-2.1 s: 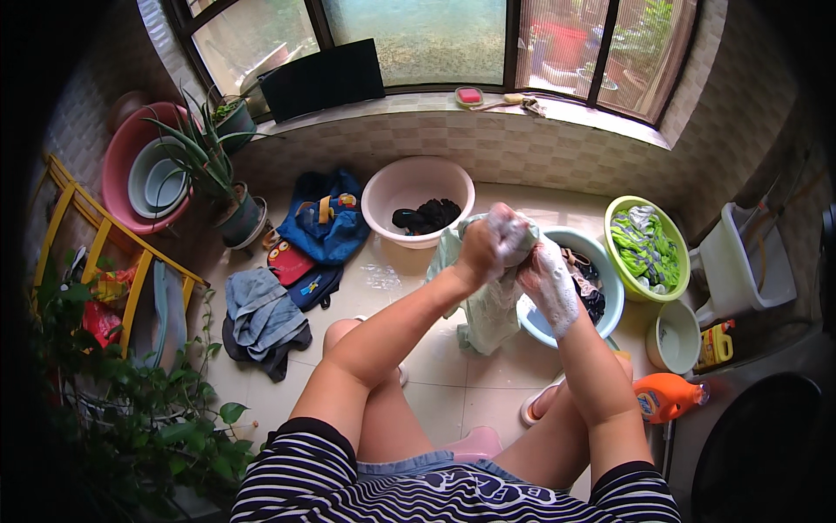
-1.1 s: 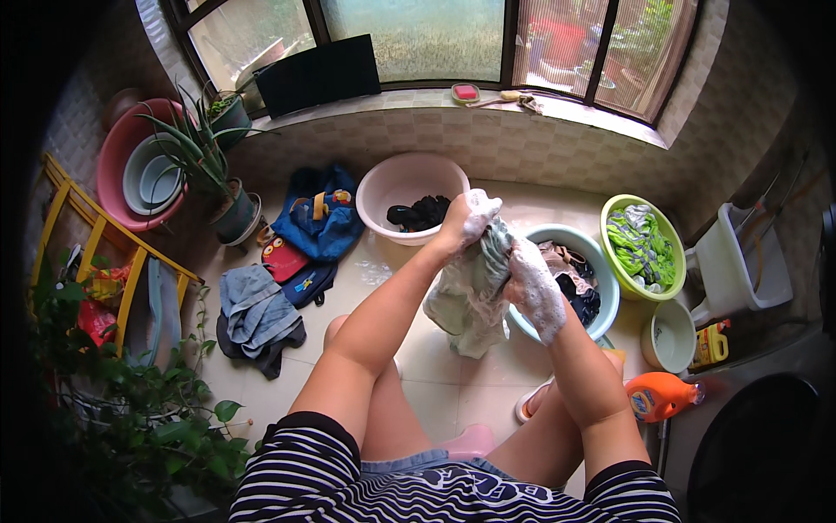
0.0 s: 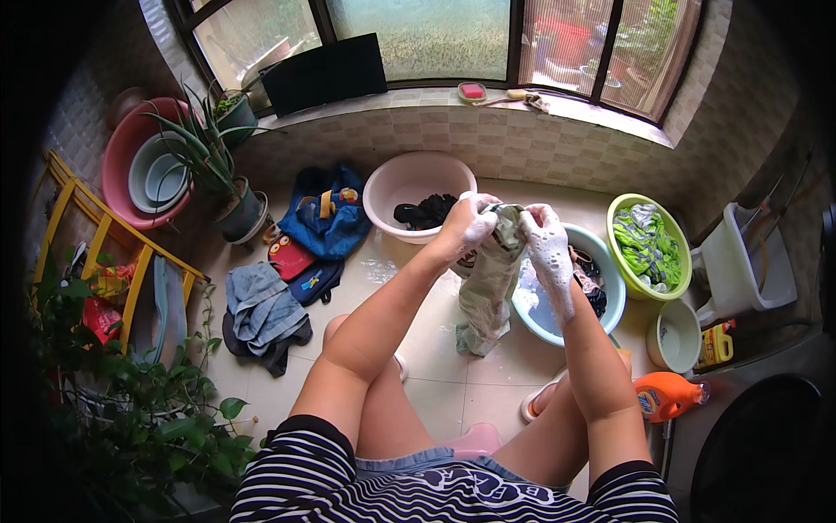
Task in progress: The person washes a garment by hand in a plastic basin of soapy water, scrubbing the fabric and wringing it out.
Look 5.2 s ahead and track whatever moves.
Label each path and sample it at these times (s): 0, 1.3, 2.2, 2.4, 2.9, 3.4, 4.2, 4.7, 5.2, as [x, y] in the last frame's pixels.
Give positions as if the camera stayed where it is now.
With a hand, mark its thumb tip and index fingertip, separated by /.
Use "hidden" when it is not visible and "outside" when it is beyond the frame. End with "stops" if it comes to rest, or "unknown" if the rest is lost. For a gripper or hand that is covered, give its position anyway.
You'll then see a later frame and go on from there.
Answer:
pale green garment: [489, 281] [494, 287] [489, 291] [490, 294] [489, 289] [491, 285] [497, 326] [494, 321] [488, 311]
left hand: [500, 219]/[501, 211] [502, 219]/[495, 215] [482, 229]/[490, 223] [481, 230]/[492, 224] [476, 215]/[480, 213] [455, 208]/[458, 214] [536, 244]/[527, 249] [532, 241]/[526, 244] [518, 224]/[514, 227]
right hand: [521, 214]/[521, 215] [519, 246]/[526, 247] [523, 257]/[518, 244] [519, 262]/[508, 261] [509, 267]/[514, 264] [516, 253]/[524, 246] [519, 232]/[506, 232] [513, 236]/[500, 240] [502, 236]/[494, 238]

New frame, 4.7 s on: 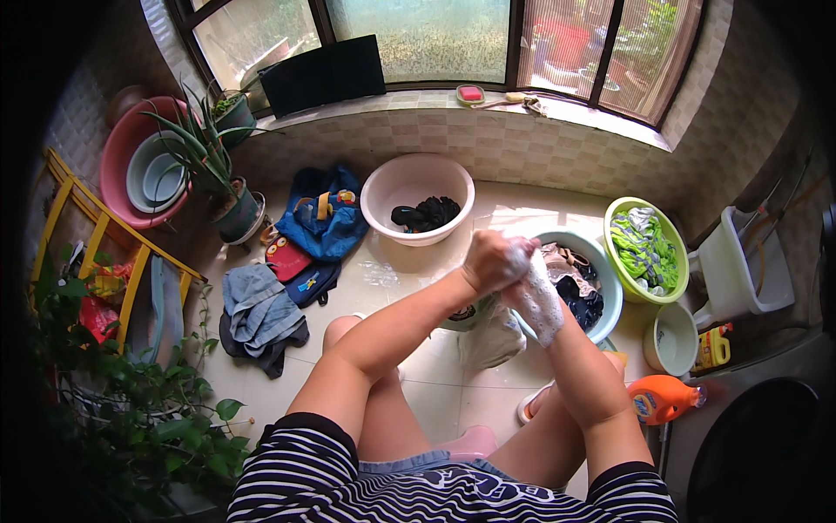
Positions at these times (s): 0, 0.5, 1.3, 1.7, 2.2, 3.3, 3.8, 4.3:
pale green garment: [490, 324] [484, 314] [495, 327] [500, 334] [481, 309] [485, 292] [487, 291] [491, 257]
left hand: [528, 245]/[522, 248] [514, 227]/[510, 231] [543, 267]/[539, 269] [540, 266]/[538, 267] [529, 237]/[524, 240] [498, 192]/[512, 217] [510, 219]/[505, 205] [545, 290]/[530, 284]
right hand: [509, 239]/[496, 244] [498, 239]/[490, 242] [513, 238]/[501, 243] [513, 235]/[503, 237] [515, 229]/[499, 234] [525, 218]/[498, 215] [530, 225]/[518, 230] [509, 240]/[484, 229]

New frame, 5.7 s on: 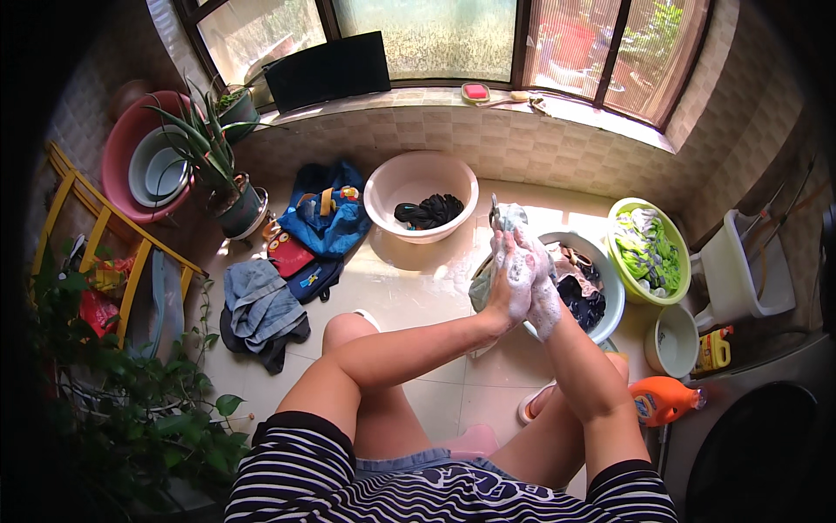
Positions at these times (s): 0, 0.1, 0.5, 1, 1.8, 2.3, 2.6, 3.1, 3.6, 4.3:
pale green garment: [494, 268] [483, 286] [485, 265] [493, 269] [490, 281] [488, 296] [483, 306] [492, 302] [485, 307] [488, 296]
left hand: [516, 239]/[493, 216] [477, 213]/[477, 208] [462, 213]/[467, 209] [490, 222]/[471, 209] [489, 217]/[487, 195] [510, 247]/[505, 238] [505, 247]/[502, 242] [526, 271]/[523, 257] [516, 256]/[509, 250] [526, 273]/[516, 259]
right hand: [520, 238]/[498, 223] [499, 238]/[480, 222] [488, 235]/[472, 219] [511, 234]/[491, 218] [517, 223]/[513, 212] [505, 235]/[493, 231] [483, 263]/[479, 259] [501, 246]/[494, 240] [502, 238]/[493, 236] [523, 225]/[482, 226]

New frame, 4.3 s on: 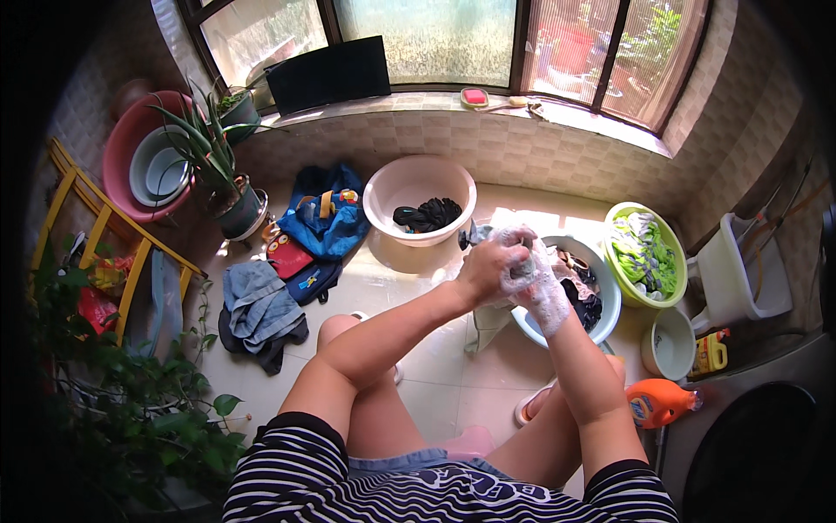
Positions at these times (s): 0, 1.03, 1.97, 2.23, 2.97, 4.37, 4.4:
pale green garment: [494, 298] [505, 269] [490, 258] [481, 258] [496, 269] stops
left hand: [532, 276]/[522, 262] [504, 241]/[494, 239] [532, 277]/[526, 280] [533, 263]/[529, 265] [506, 217]/[497, 214] [504, 239]/[498, 234] [499, 234]/[493, 232]
right hand: [530, 229]/[490, 229] [513, 232]/[501, 225] [519, 240]/[507, 240] [517, 247]/[509, 249] [509, 231]/[503, 221] [508, 235]/[492, 231] [503, 235]/[488, 231]

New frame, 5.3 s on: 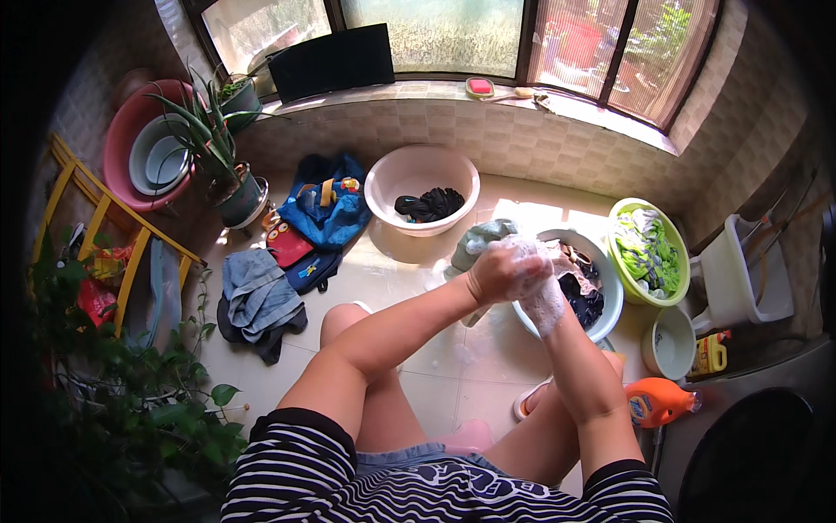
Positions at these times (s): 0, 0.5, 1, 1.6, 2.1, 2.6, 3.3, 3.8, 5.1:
pale green garment: [481, 248] [495, 269] [518, 246] [481, 279] [489, 269] [488, 277] [514, 238] [491, 237] [485, 269]
left hand: [530, 247]/[536, 244] [516, 226]/[520, 217] [556, 259]/[566, 249] [511, 231]/[508, 219] [520, 251]/[513, 244] [514, 244]/[506, 239] [520, 233]/[515, 223] [534, 261]/[535, 258] [520, 245]/[516, 213]
right hand: [515, 230]/[502, 229] [516, 233]/[507, 226] [544, 242]/[533, 241] [489, 251]/[481, 236] [489, 271]/[485, 245] [501, 251]/[499, 240] [532, 220]/[521, 215] [514, 238]/[507, 230] [472, 273]/[467, 260]

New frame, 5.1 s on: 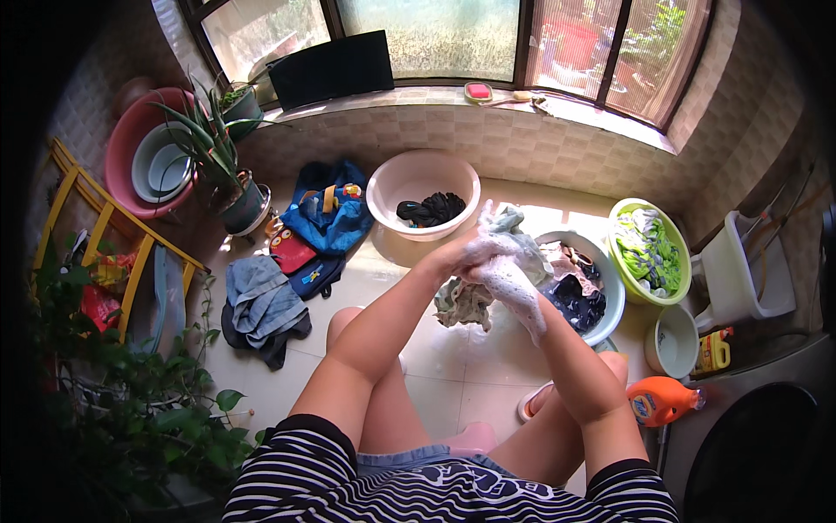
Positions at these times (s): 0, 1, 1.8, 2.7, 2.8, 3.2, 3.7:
pale green garment: [486, 272] [478, 281] [490, 273] [484, 257] [492, 254] [503, 248] [507, 269]
left hand: [521, 247]/[516, 216] [517, 251]/[515, 241] [514, 236]/[506, 231] [546, 277]/[542, 262] [552, 299]/[554, 284] [533, 272]/[531, 265] [505, 240]/[503, 239]
right hand: [474, 276]/[469, 263] [499, 265]/[498, 250] [520, 227]/[512, 223] [527, 229]/[498, 227] [526, 229]/[503, 228] [511, 242]/[503, 238] [501, 239]/[497, 234]

